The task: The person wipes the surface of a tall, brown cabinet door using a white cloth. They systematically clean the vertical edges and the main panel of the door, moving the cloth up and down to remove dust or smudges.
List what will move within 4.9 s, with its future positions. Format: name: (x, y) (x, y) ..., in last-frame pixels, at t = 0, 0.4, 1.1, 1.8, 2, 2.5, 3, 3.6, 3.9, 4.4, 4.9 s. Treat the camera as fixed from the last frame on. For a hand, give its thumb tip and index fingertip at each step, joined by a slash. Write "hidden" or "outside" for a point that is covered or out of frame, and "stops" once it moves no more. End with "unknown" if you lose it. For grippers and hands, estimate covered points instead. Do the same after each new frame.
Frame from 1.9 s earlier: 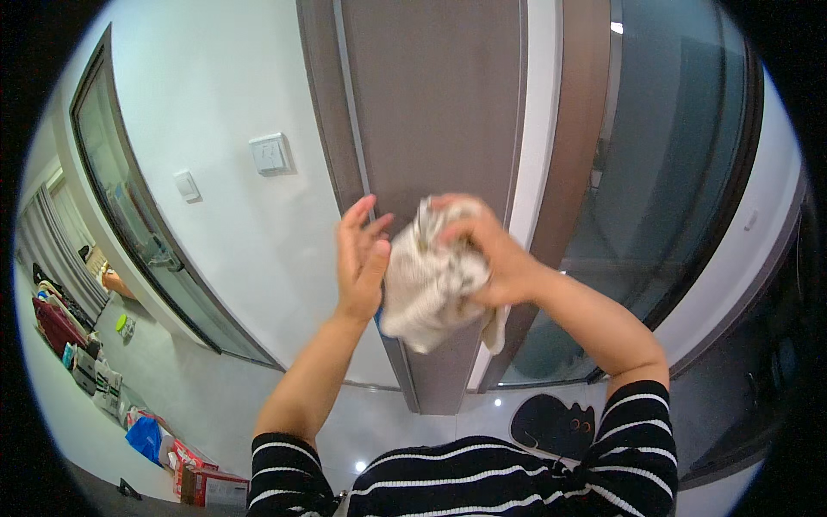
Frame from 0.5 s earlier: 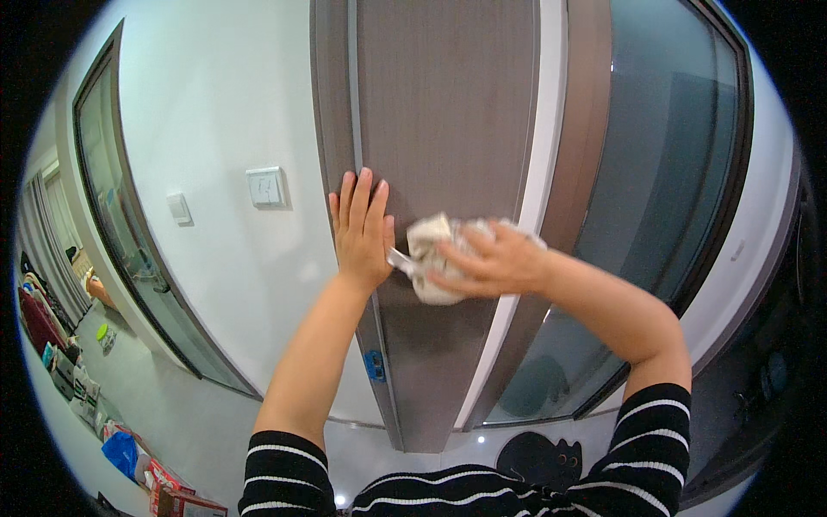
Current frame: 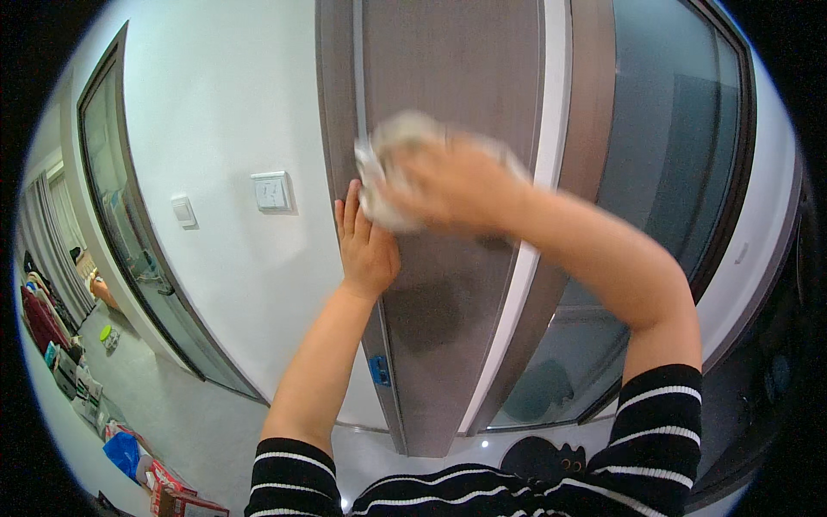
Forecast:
white cloth: (413, 168) (531, 32) (540, 104) (458, 204) (426, 345) (467, 181) (459, 224) (453, 339) (509, 264) (525, 194) (502, 278)
left hand: (388, 225)/(384, 193) (407, 216)/(410, 186) (393, 218)/(393, 185) (380, 220)/(391, 191) (381, 242)/(390, 209) (395, 288)/(355, 260) (386, 289)/(359, 263) (386, 290)/(361, 264) (385, 292)/(360, 266) (382, 290)/(356, 263) (461, 271)/(450, 232)
right hand: (415, 191)/(375, 177) outside (532, 112)/(531, 62) (457, 231)/(448, 205) (420, 364)/(406, 358) (477, 185)/(464, 155) (473, 248)/(458, 233) (463, 351)/(449, 347) (494, 278)/(530, 252) (519, 198)/(537, 172) (493, 286)/(526, 253)

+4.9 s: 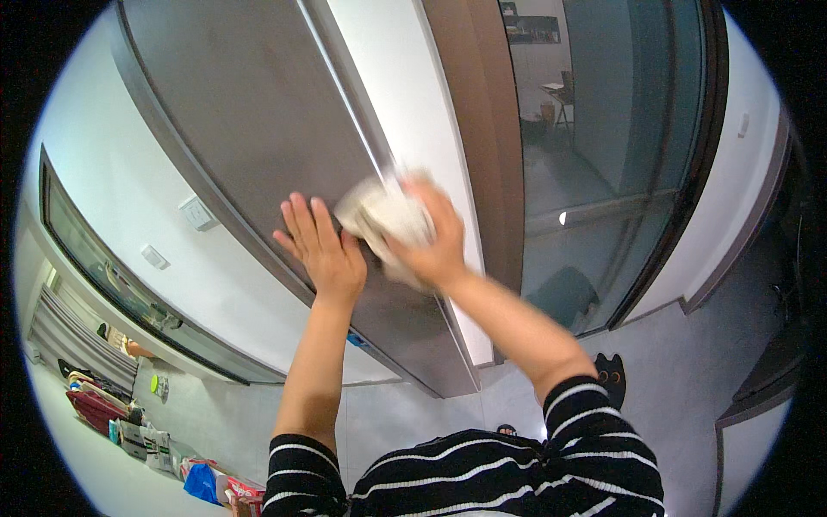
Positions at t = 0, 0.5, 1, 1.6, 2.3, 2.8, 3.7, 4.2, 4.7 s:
white cloth: (388, 222) (367, 200) outside outside (427, 310) (270, 106) (439, 336) (382, 232) (447, 349)
left hand: (345, 229)/(311, 198) (355, 222)/(325, 193) (361, 225)/(336, 197) (363, 226)/(338, 197) (352, 227)/(323, 195) (338, 235)/(309, 207) (349, 227)/(318, 195) (353, 225)/(316, 194) (347, 223)/(314, 191)
right hand: (384, 233)/(404, 185) (365, 214)/(387, 154) outside unknown

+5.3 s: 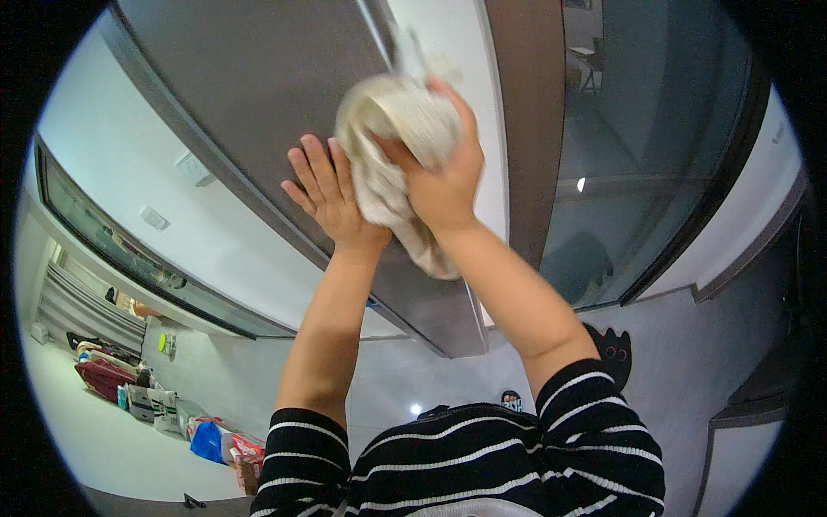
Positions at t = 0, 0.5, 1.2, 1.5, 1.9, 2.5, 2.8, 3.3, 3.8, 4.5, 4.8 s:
white cloth: (395, 142) (464, 304) (284, 119) (388, 227) outside (303, 214) (243, 166) (248, 55) outside (386, 227) outside
left hand: (379, 172)/(329, 136) (370, 173)/(336, 135) (376, 219)/(362, 193) (402, 237)/(393, 209) (389, 232)/(385, 208) (374, 284)/(357, 246) (185, 193)/(222, 139) (336, 80)/(295, 37) (298, 16)/outside (393, 242)/(398, 226) outside
right hand: (373, 147)/(433, 87) (457, 305)/(479, 277) (276, 140)/(250, 117) (390, 246)/(377, 231) unknown

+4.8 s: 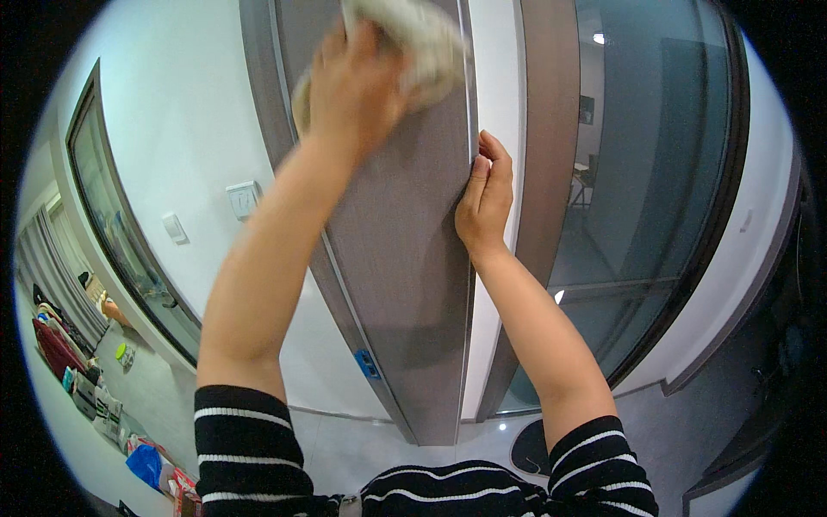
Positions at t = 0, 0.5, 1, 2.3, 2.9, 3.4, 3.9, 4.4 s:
white cloth: (401, 54) (375, 131) (344, 40) (317, 239) (247, 83) (266, 126) (337, 314) (314, 257)
left hand: (410, 81)/(407, 42) (414, 162)/(405, 121) (382, 25)/outside (355, 252)/(318, 233) (269, 76)/(225, 58) (284, 127)/(245, 115) (351, 325)/(322, 303) (338, 269)/(296, 243)
right hand: (479, 159)/(482, 137) (473, 158)/(477, 136) (478, 159)/(481, 138) (455, 170)/(440, 144) (456, 169)/(443, 148) (457, 169)/(441, 146) (455, 168)/(439, 145) (453, 166)/(438, 140)

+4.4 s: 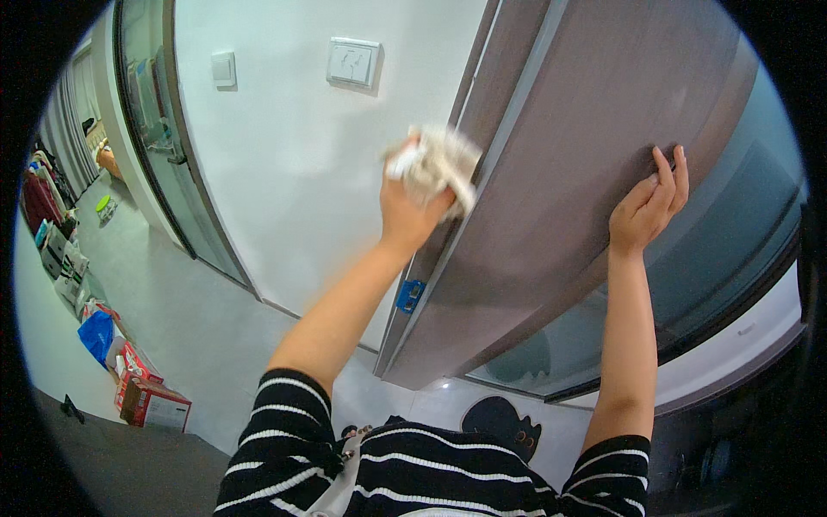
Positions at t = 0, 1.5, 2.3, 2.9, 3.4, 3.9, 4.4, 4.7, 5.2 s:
white cloth: (434, 165) (579, 140) (572, 166) (511, 322) (528, 257) (534, 238) (471, 323) (493, 302) (541, 232)
left hand: (456, 191)/(420, 140) (589, 150)/(628, 132) (555, 193)/(599, 172) (488, 332)/(522, 312) (515, 283)/(534, 246) (518, 258)/(535, 206) (453, 331)/(476, 323) (477, 308)/(471, 263) (507, 220)/(516, 221)
right hand: (657, 176)/(659, 148) (653, 170)/(658, 151) (631, 204)/(652, 181) (509, 356)/(548, 319) (514, 271)/(525, 254) (548, 242)/(552, 234) (494, 338)/(480, 332) (516, 310)/(521, 292) (576, 216)/(575, 194)

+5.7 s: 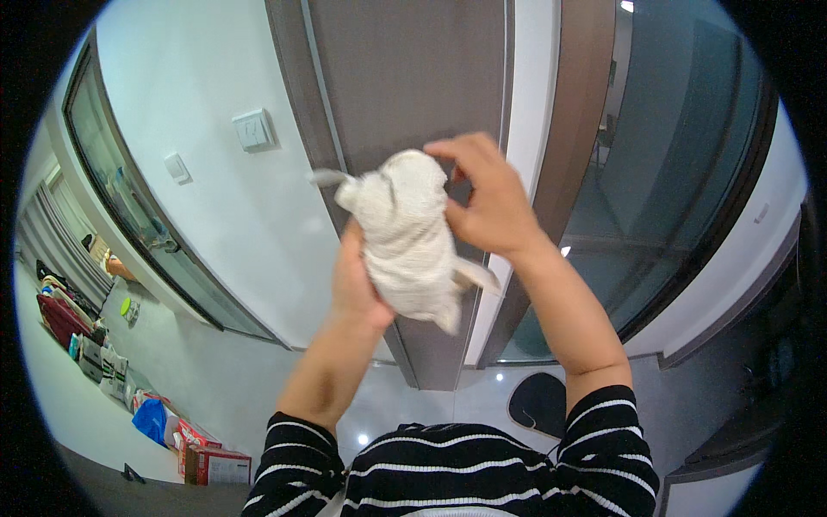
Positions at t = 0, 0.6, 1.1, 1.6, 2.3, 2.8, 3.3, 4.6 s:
white cloth: (407, 235) (437, 176) outside (429, 199) (428, 191) outside (426, 252) (309, 127)
left hand: (344, 203)/(388, 182) (347, 184)/(423, 148) outside (426, 234)/(423, 226) (433, 226)/(435, 219) outside (417, 281)/(434, 269) (339, 141)/(297, 125)
right hand: (438, 184)/(437, 146) (439, 175)/(457, 137) (512, 63)/(550, 35) (512, 152)/(508, 134) (522, 150)/(515, 135) (517, 160)/(517, 143) (511, 169)/(511, 150) (525, 168)/(528, 152)

